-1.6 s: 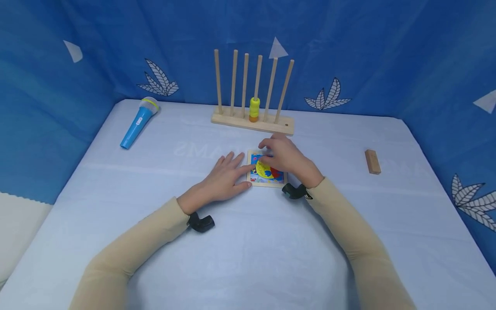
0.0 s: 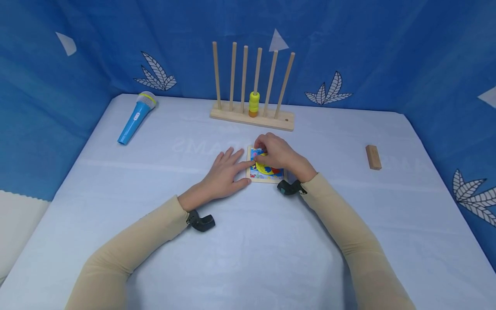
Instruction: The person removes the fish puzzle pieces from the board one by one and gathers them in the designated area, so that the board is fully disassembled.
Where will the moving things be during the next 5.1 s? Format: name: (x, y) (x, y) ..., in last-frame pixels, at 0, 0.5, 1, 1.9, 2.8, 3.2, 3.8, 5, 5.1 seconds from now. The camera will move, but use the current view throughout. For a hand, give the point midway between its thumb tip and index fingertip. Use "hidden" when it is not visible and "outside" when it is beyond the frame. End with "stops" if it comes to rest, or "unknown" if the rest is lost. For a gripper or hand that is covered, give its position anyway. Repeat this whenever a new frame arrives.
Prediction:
blue and pink corner puzzle piece: (256, 153) (256, 153) (255, 153) (304, 146) (299, 153) (298, 152) (299, 154) hidden hidden
right hand: (255, 154) (255, 153) (254, 152) (304, 143) (301, 151) (301, 151) (302, 151) (275, 144) (271, 144)

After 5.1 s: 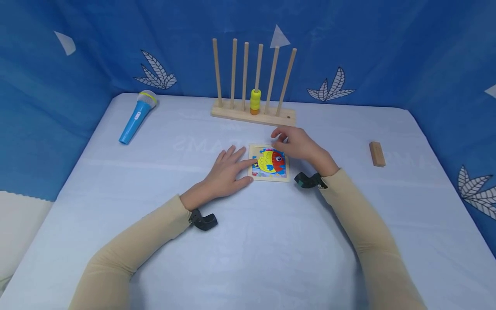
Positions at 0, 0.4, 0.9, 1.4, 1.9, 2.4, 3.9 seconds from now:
yellow and blue fish-back puzzle piece: (268, 152) (268, 152) (268, 153) (267, 152) (268, 152) (269, 151) (314, 151)
right hand: (272, 142) (268, 143) (267, 147) (265, 153) (266, 154) (266, 149) (316, 146)

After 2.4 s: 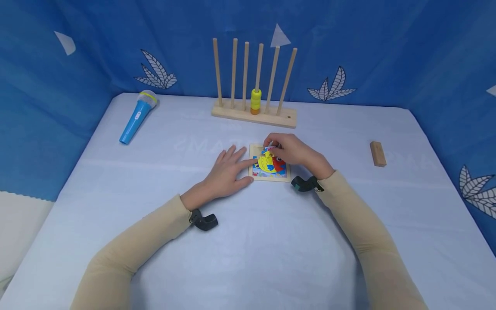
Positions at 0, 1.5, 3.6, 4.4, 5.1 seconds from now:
yellow and blue fish-back puzzle piece: (269, 151) (314, 151) (313, 152) hidden hidden
right hand: (266, 149) (316, 146) (314, 145) (280, 148) (277, 153)

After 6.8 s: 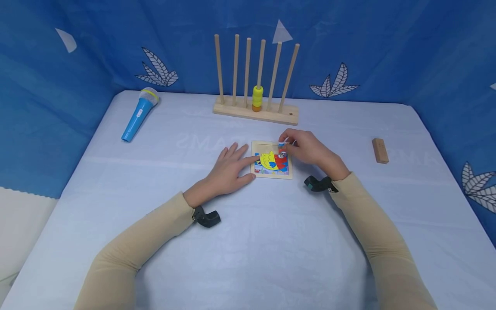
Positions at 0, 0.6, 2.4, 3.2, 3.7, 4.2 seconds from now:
blue and red corner puzzle piece: (282, 147) (315, 143) (332, 150) stops
right hand: (282, 146) (316, 139) (333, 147) (335, 148) (335, 147) (321, 143)

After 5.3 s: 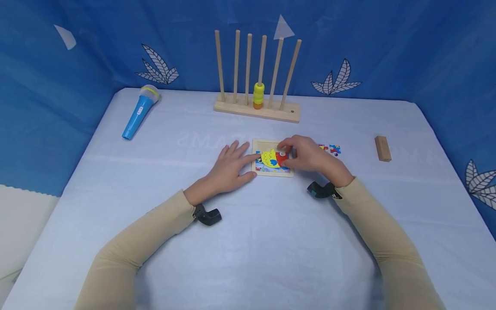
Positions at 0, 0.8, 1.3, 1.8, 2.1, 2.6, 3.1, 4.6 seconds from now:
right hand: (280, 156) (281, 159) (280, 158) (280, 158) (280, 158) (271, 150) (260, 151) (261, 153)

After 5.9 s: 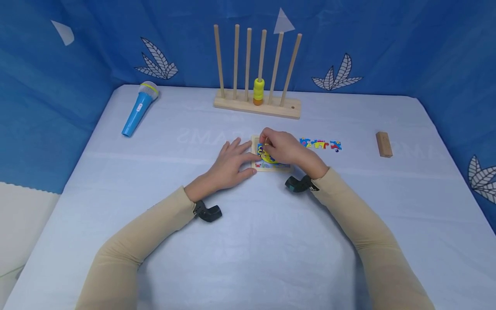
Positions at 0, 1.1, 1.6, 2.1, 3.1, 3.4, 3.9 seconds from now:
black and yellow fish-tail puzzle piece: (263, 151) (312, 148) (308, 154) stops
right hand: (262, 145) (314, 144) (309, 151) (310, 151) (311, 154) (312, 154) (316, 148)

